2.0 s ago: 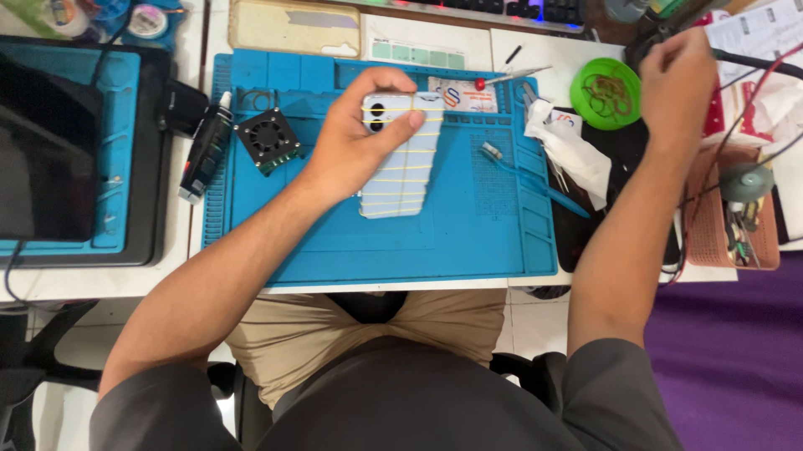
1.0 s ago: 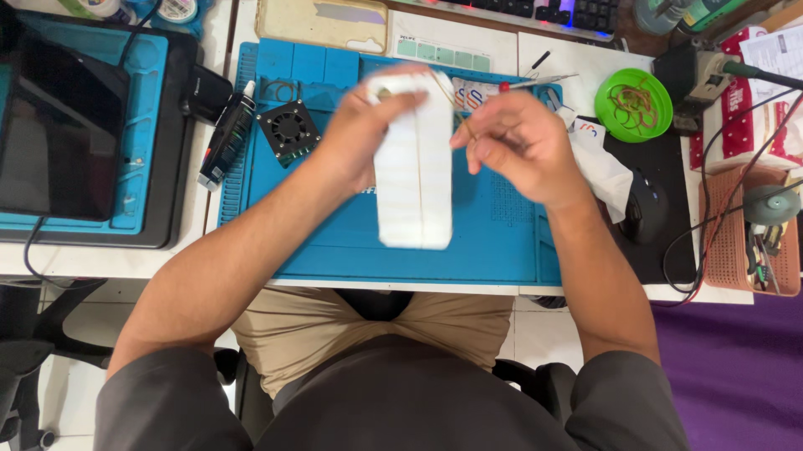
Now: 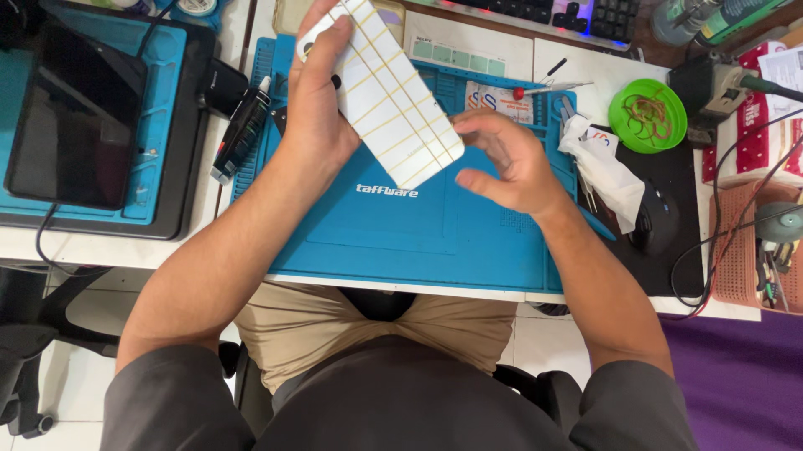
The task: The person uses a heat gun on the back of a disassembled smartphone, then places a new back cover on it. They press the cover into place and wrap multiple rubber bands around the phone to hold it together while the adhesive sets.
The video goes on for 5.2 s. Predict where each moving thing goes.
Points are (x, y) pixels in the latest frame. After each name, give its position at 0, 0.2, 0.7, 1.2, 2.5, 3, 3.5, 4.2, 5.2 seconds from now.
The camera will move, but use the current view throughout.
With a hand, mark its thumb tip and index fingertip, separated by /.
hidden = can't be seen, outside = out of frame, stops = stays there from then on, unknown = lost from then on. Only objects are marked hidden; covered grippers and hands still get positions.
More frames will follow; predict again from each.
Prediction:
white smartphone wrapped in rubber bands: (383, 95) (381, 91) (376, 88) (428, 81) (404, 162) (423, 165) (423, 169) (415, 165) (415, 189)
thin yellow rubber band: hidden hidden hidden hidden hidden (687, 95) (476, 104) (548, 89) (463, 116)
tangle of red and tan rubber bands: (646, 115) (646, 115) (646, 115) (646, 115) hidden (656, 113) (483, 118) (511, 129) hidden
left hand: (341, 26)/outside (341, 28)/outside (316, 17)/outside (339, 36)/(354, 13) (426, 119)/(410, 99) (442, 123)/(428, 106) (445, 124)/(451, 95) (436, 114)/(444, 89) (442, 134)/(460, 114)
right hand: (460, 176)/(458, 131) (449, 157)/(450, 127) (447, 153)/(449, 127) (482, 109)/(483, 66) (621, 108)/(624, 102) (733, 71)/(745, 50) (491, 113)/(491, 77) (552, 81)/(561, 56) (473, 118)/(477, 102)

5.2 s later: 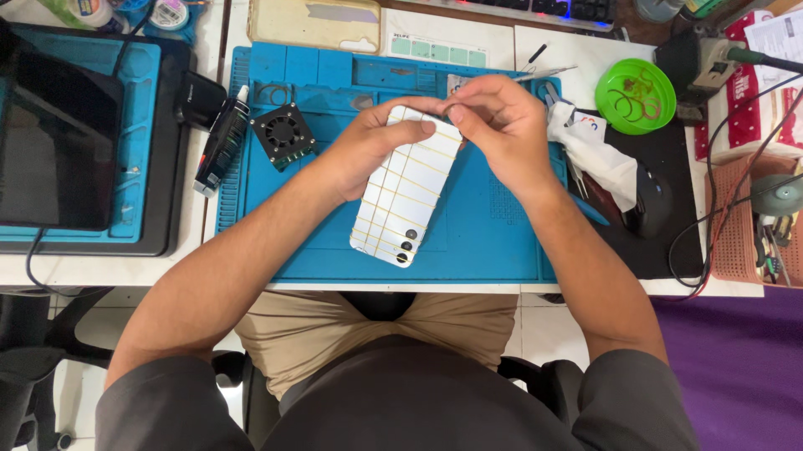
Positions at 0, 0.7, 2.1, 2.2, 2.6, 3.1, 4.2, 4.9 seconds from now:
white smartphone wrapped in rubber bands: (405, 187) (339, 88) (351, 126) (350, 126) (357, 132) (358, 132) (397, 158) (355, 104)
thin yellow rubber band: (448, 110) (347, 83) hidden hidden hidden hidden hidden hidden
thin yellow rubber band: hidden hidden hidden hidden hidden (667, 91) (467, 100) (416, 119)
tangle of red and tan rubber bands: hidden (511, 114) (493, 127) (492, 125) (500, 124) (636, 98) (660, 105) (660, 105)
left hand: (427, 129)/(444, 108) (274, 23)/(279, 5) (327, 54)/(336, 37) (327, 53)/(336, 37) (336, 61)/(347, 46) (339, 62)/(350, 49) (422, 118)/(424, 91) (325, 31)/(325, 12)
right hand: (457, 111)/(461, 95) (431, 156)/(443, 137) (509, 117)/(511, 110) (513, 117)/(508, 108) (523, 103)/(526, 94) (685, 91)/(678, 78) (487, 97)/(492, 69) (451, 173)/(456, 136)

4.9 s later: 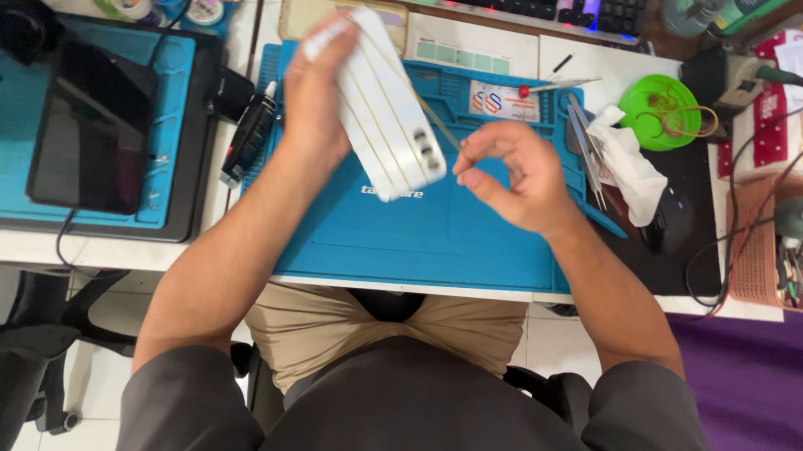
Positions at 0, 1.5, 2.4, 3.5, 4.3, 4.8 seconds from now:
white smartphone wrapped in rubber bands: (376, 105) (381, 99) (390, 113) (423, 178) (420, 176) (397, 128)
thin yellow rubber band: (437, 123) (395, 89) (404, 106) (444, 174) (440, 175) hidden
left hand: (352, 33)/(354, 14) (338, 30)/(343, 1) (367, 45)/(363, 27) (458, 142)/(450, 116) (447, 128)/(449, 115) (386, 61)/(382, 53)
right hand: (468, 178)/(476, 142) (451, 168)/(448, 138) (427, 200)/(441, 138) (470, 137)/(477, 118) (464, 138)/(466, 117) (436, 190)/(424, 155)

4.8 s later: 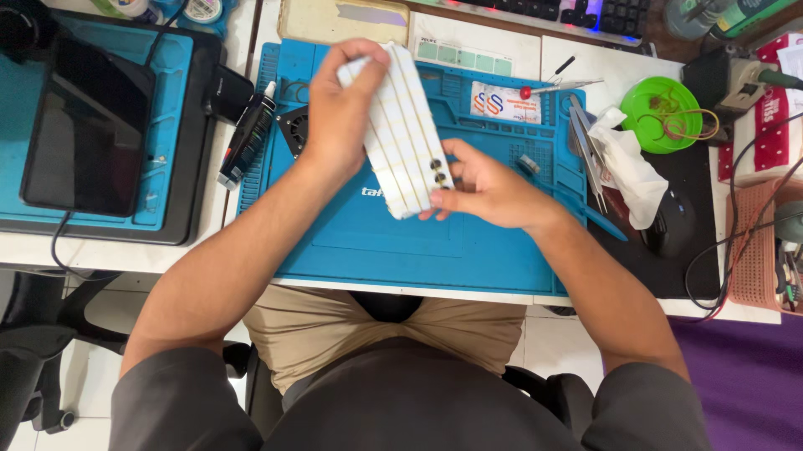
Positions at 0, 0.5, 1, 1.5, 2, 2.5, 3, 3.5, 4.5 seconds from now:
white smartphone wrapped in rubber bands: (398, 129) (474, 122) (448, 145) (425, 104) (384, 56) (306, 19) (403, 70) (431, 103) (429, 109)
small black fan on a green circuit board: (296, 130) (296, 130) (296, 130) (296, 130) (296, 130) (314, 143) (503, 112) (541, 95) (536, 102)
left hand: (387, 61)/(383, 53) (406, 61)/(458, 91) (432, 102)/(490, 138) (401, 69)/(456, 92) (341, 17)/(418, 29) outside (357, 31)/(434, 35) (403, 71)/(465, 86) (395, 85)/(456, 95)
right hand: (436, 192)/(424, 156) (548, 92)/(537, 68) (572, 115)/(580, 91) unknown

